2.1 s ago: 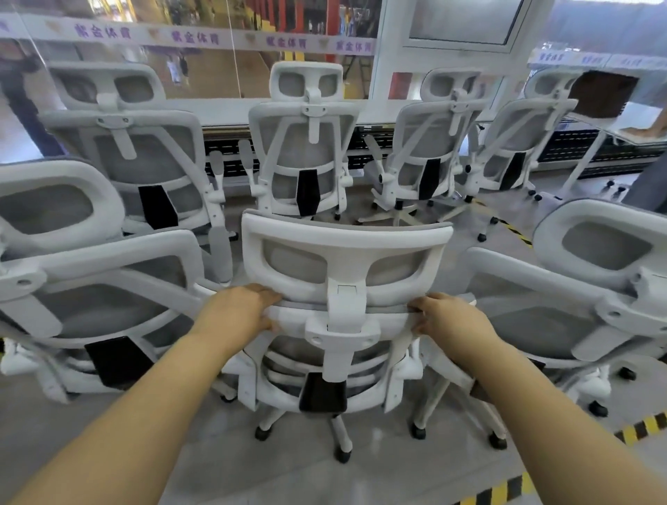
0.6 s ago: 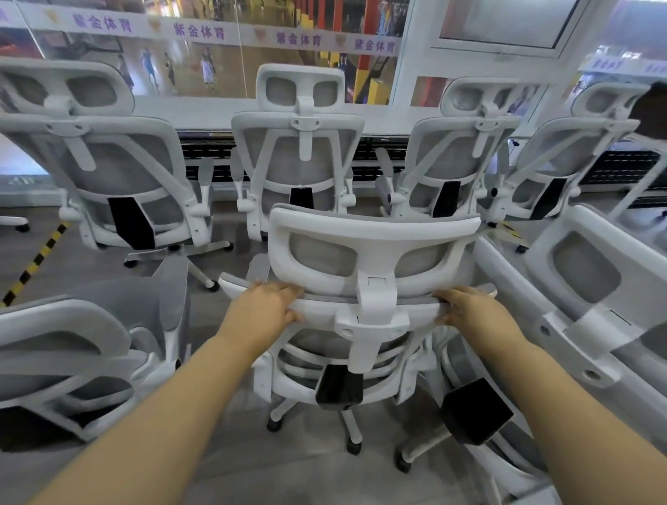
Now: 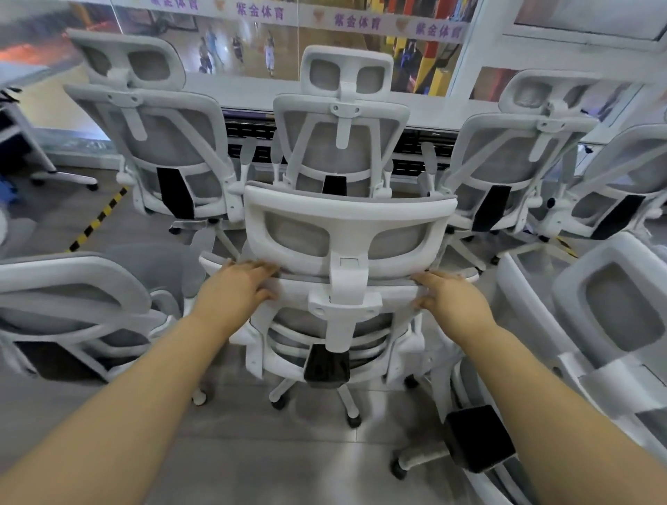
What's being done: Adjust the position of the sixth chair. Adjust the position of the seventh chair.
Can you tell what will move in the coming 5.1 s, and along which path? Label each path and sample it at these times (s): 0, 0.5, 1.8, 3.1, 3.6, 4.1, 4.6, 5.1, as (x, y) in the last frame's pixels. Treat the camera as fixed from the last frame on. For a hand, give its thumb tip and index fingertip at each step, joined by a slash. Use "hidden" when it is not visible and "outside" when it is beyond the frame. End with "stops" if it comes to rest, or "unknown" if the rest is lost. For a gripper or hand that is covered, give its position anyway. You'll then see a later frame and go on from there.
white mesh office chair: (339, 312) (327, 315) (337, 320) (304, 301) stops
white mesh office chair: (573, 370) (573, 370) (573, 370) (573, 370) outside outside outside outside
left hand: (273, 287)/(277, 264) (258, 288)/(264, 267) (274, 304)/(277, 279) (433, 491)/(416, 468) (573, 469)/(561, 429) (662, 441)/outside outside outside
right hand: (418, 299)/(411, 276) (404, 300)/(399, 281) (423, 310)/(413, 290) outside outside outside outside outside

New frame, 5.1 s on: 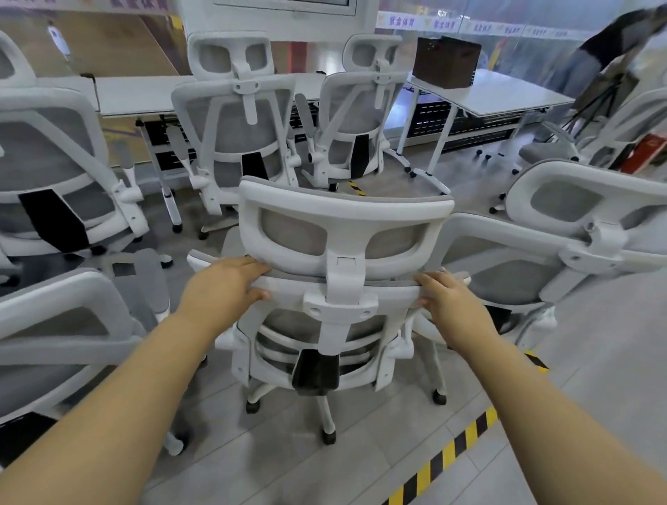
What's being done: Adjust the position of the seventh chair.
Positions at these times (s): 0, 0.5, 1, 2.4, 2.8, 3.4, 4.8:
white mesh office chair: (331, 314) (352, 276) (383, 261) (361, 247) (356, 232) (355, 227) (392, 212)
left hand: (268, 285)/(271, 259) (309, 246)/(302, 234) (354, 252)/(344, 238) (327, 238)/(312, 225) (319, 228)/(307, 214) (310, 226)/(301, 211) (336, 222)/(319, 211)
right hand: (424, 305)/(415, 277) (423, 255)/(420, 237) (447, 229)/(439, 216) (408, 208)/(397, 197) (399, 198)/(390, 188) (395, 199)/(386, 188) (419, 199)/(405, 183)

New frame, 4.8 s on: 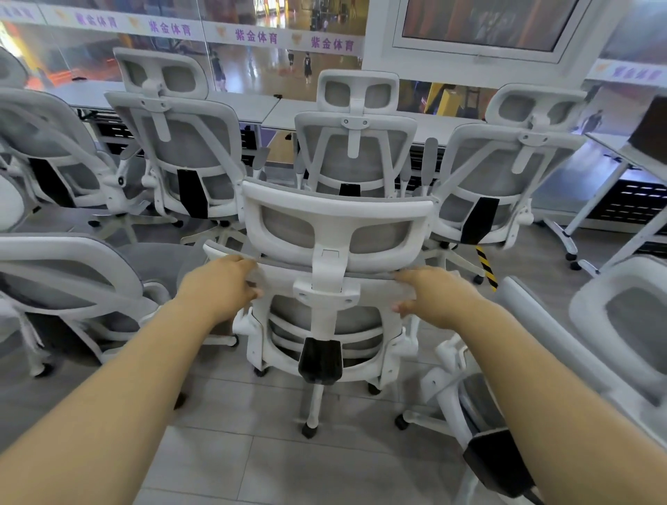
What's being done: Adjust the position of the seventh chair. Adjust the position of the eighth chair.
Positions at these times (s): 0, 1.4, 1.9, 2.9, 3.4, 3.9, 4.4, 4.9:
white mesh office chair: (326, 304) outside stops
white mesh office chair: (584, 380) (610, 444) (659, 453) outside outside (644, 365) (627, 344) (632, 344)
left hand: (259, 285)/(257, 264) (606, 405)/(630, 361) (663, 423)/outside outside outside outside/(654, 322) (661, 323)/(638, 300) (659, 322)/(635, 298)
right hand: (390, 304)/(394, 274) outside outside outside outside outside outside outside

